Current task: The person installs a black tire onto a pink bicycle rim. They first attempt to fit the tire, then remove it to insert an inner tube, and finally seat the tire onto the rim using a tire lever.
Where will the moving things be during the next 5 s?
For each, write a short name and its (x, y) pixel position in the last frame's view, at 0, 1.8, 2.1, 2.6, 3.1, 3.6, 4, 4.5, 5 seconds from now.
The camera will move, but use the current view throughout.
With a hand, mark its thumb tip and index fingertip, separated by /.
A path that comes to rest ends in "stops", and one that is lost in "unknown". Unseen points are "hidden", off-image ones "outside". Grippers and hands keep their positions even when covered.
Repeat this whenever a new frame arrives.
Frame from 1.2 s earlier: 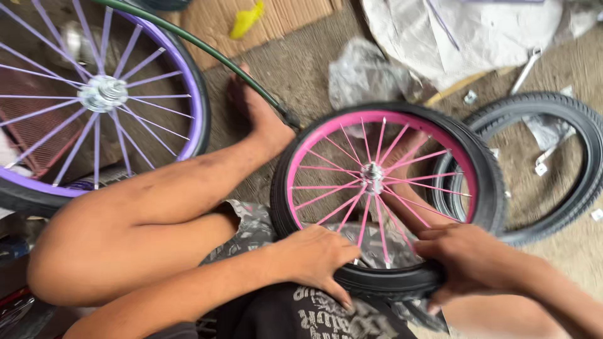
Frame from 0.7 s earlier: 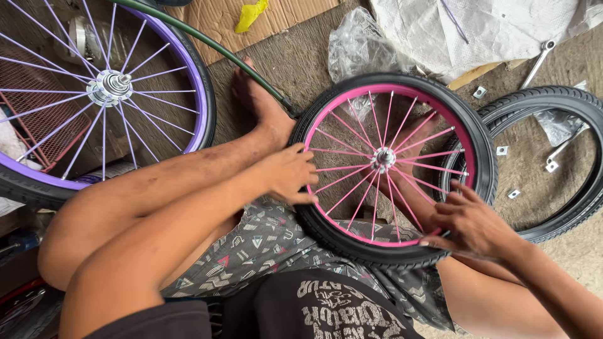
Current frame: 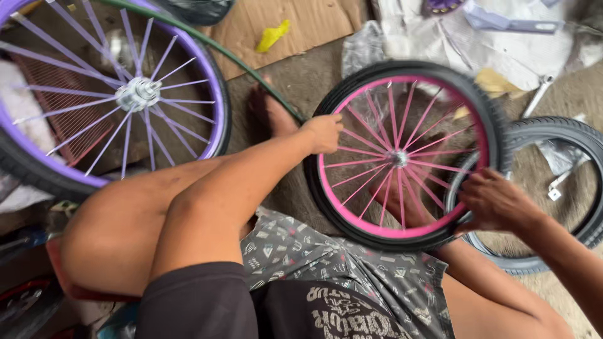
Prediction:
pink spoked wheel with black tire: (399, 158) (367, 105) (370, 102) (364, 86) stops
flat black inner tube: hidden hidden outside (384, 83) (462, 67) (460, 108) (440, 127) (433, 99) (450, 166)
left hand: (320, 146)/(318, 144) outside outside (438, 212)/(453, 201) (381, 121)/(395, 99) (388, 157)/(402, 153) (408, 156)/(452, 65) (370, 67)/(377, 58) (338, 129)/(336, 151)
right hand: (458, 234)/(469, 202) (421, 113)/(425, 110) (418, 133)/(422, 133) (454, 75)/(384, 98) (472, 147)/(464, 131) (486, 86)/(476, 90) (436, 136)/(460, 65) (504, 97)/(475, 116) (485, 134)/(457, 138)

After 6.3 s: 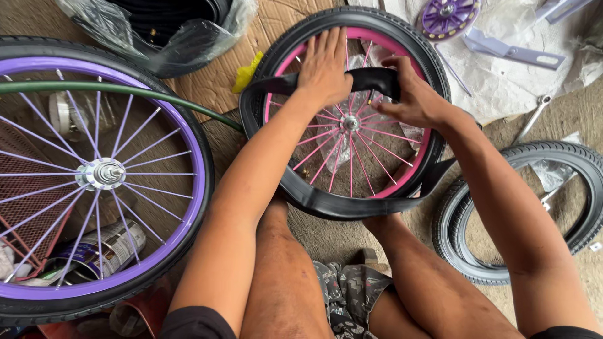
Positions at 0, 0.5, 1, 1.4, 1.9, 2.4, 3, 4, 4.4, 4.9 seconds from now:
pink spoked wheel with black tire: (350, 123) (350, 123) (350, 123) (350, 123) (350, 126) (353, 123) (351, 124) (358, 105) (353, 108) (353, 124)
flat black inner tube: (344, 207) (344, 206) (343, 209) (342, 207) (342, 207) (342, 207) (342, 205) (345, 190) (341, 195) (343, 206)
left hand: (348, 75)/(340, 25) (357, 56)/(345, 16) (358, 53)/(349, 15) (366, 54)/(351, 17) (366, 54)/(343, 15) (359, 63)/(348, 20) (348, 63)/(348, 22) (367, 42)/(369, 1) (355, 40)/outside (345, 59)/(341, 3)
right hand: (376, 104)/(384, 65) (382, 70)/(380, 28) (377, 73)/(385, 16) (366, 75)/(370, 29) (358, 65)/(355, 21) (361, 37)/(355, 3) (368, 48)/(378, 37) (376, 19)/outside (363, 40)/(387, 1) (361, 53)/(376, 23)

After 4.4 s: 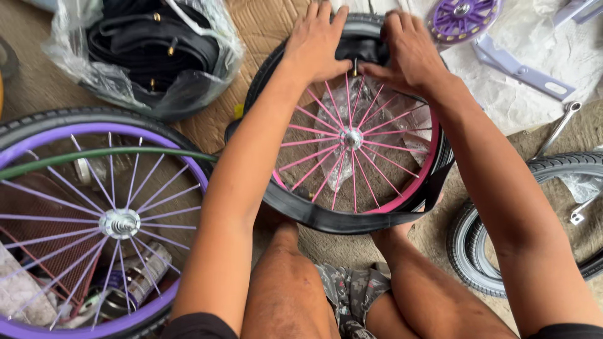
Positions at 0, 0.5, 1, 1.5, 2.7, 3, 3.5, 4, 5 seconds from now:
pink spoked wheel with black tire: (351, 137) (352, 152) stops
flat black inner tube: (344, 222) (345, 234) (345, 234) (344, 233) (346, 233) (347, 234) (344, 234) (346, 234) (349, 235)
left hand: (352, 62)/outside (343, 82)/(334, 27) (346, 73)/(336, 21) (351, 70)/(338, 21) (337, 42)/(344, 19) (342, 51)/(341, 15) (349, 88)/(349, 52) (358, 97)/(351, 48) (372, 98)/(366, 44)
right hand: (358, 67)/(380, 27) (356, 81)/(370, 50) (356, 71)/(367, 46) (359, 66)/(370, 41) (364, 39)/(366, 18) (353, 53)/(367, 30) (359, 50)/(360, 35) (372, 71)/(350, 49) (370, 82)/(368, 46)

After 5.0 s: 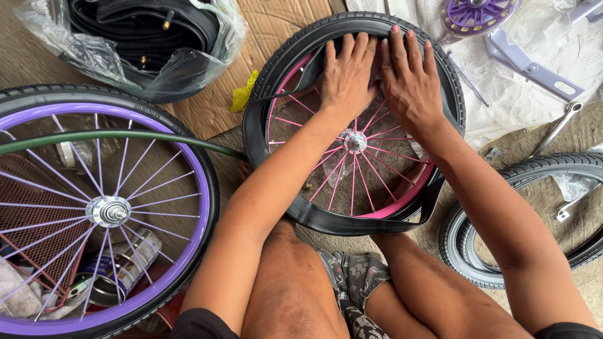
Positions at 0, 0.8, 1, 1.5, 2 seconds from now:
right hand: (378, 69)/(378, 30) (383, 64)/(373, 19) (384, 68)/(371, 19) (376, 58)/(364, 18) (378, 61)/(368, 26)

